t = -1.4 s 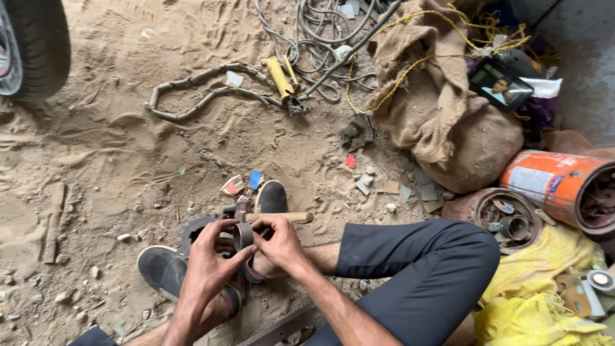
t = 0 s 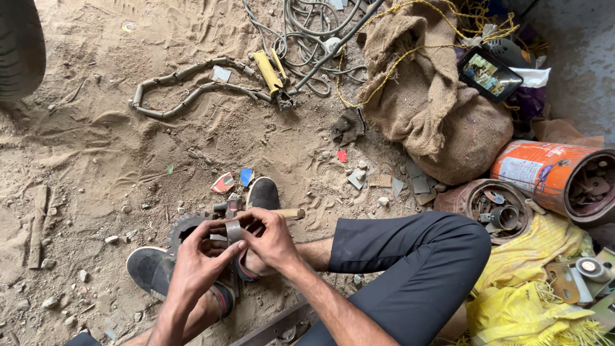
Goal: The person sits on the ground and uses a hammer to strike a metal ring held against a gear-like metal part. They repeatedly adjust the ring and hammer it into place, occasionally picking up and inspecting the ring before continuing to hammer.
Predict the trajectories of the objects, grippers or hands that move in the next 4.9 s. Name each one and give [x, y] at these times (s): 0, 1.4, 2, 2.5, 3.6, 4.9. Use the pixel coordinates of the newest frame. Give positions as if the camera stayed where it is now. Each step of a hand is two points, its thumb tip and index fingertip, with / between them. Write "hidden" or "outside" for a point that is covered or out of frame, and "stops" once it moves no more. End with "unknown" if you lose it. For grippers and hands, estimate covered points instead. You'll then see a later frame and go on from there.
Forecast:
left hand: [240, 247]/[227, 226] [229, 234]/[229, 220] [229, 234]/[230, 220] [222, 228]/[230, 240] [233, 238]/[230, 223] [240, 240]/[231, 220]

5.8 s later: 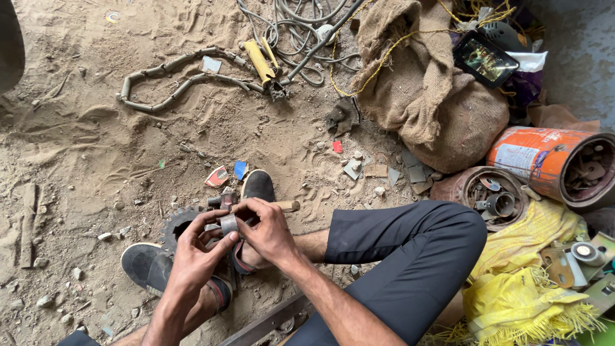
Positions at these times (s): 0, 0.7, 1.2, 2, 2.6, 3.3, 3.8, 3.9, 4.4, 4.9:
gray metal ring: [229, 225] [224, 223] [220, 222] [229, 226] [202, 226] [212, 217] [228, 219] [227, 220] [224, 223] [225, 225]
left hand: [234, 237]/[226, 214] [230, 234]/[223, 212] [218, 227]/[220, 209] [234, 238]/[223, 212] [199, 232]/[199, 216] [214, 231]/[198, 209] [233, 235]/[220, 205] [234, 236]/[220, 204] [239, 238]/[224, 204] [239, 241]/[225, 205]
right hand: [231, 220]/[234, 211] [232, 218]/[233, 212] [234, 217]/[230, 214] [232, 224]/[232, 219] [222, 221]/[216, 224] [223, 219]/[217, 217] [234, 213]/[229, 215] [236, 217]/[233, 218] [233, 217]/[230, 218] [233, 213]/[227, 217]

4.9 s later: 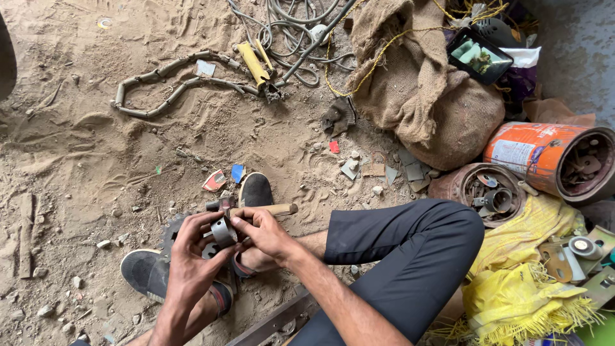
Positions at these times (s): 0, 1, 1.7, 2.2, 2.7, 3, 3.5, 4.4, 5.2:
gray metal ring: [224, 233] [222, 232] [195, 235] [196, 233] [199, 232] [197, 234] [193, 237] [192, 235] [215, 234]
small flat file with blue grip: hidden [236, 236] [226, 222] [225, 229] [219, 222] [220, 215] [211, 223] [219, 223] hidden
left hand: [238, 248]/[223, 213] [233, 244]/[218, 214] [210, 244]/[189, 219] [209, 246]/[188, 223] [211, 245]/[190, 222] [208, 249]/[190, 222] [206, 245]/[186, 222] [206, 244]/[185, 220] [224, 252]/[212, 219]
right hand: [232, 219]/[226, 223] [245, 232]/[246, 227] [244, 232]/[251, 229] [235, 235]/[236, 226] [233, 233]/[232, 217] [239, 229]/[233, 213] [225, 228]/[223, 215] [234, 234]/[235, 223] [224, 231]/[224, 221]

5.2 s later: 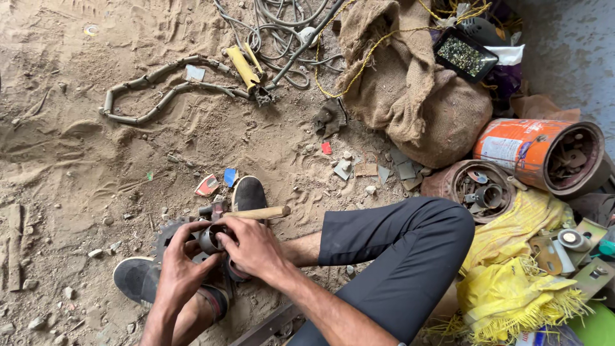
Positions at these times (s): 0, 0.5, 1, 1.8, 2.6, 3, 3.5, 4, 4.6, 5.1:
gray metal ring: [213, 239] [219, 235] [216, 231] [215, 234] [216, 234] [217, 232] [201, 239] [200, 240] [204, 240] [205, 238]
small flat file with blue grip: hidden hidden [229, 238] hidden hidden hidden [218, 228] [219, 240] [214, 239] [215, 237]
left hand: [222, 256]/[210, 224] [230, 249]/[220, 216] [221, 235]/[220, 226] [219, 241]/[219, 218] [228, 248]/[217, 222] [227, 243]/[216, 220] [215, 252]/[194, 227] stops
right hand: [222, 236]/[222, 226] [230, 227]/[230, 228] [226, 225]/[224, 219] [227, 228]/[227, 218] [228, 230]/[228, 227] [231, 227]/[228, 227] [249, 238]/[235, 223] [249, 247]/[243, 241] [248, 256]/[226, 231] [247, 257]/[227, 233]

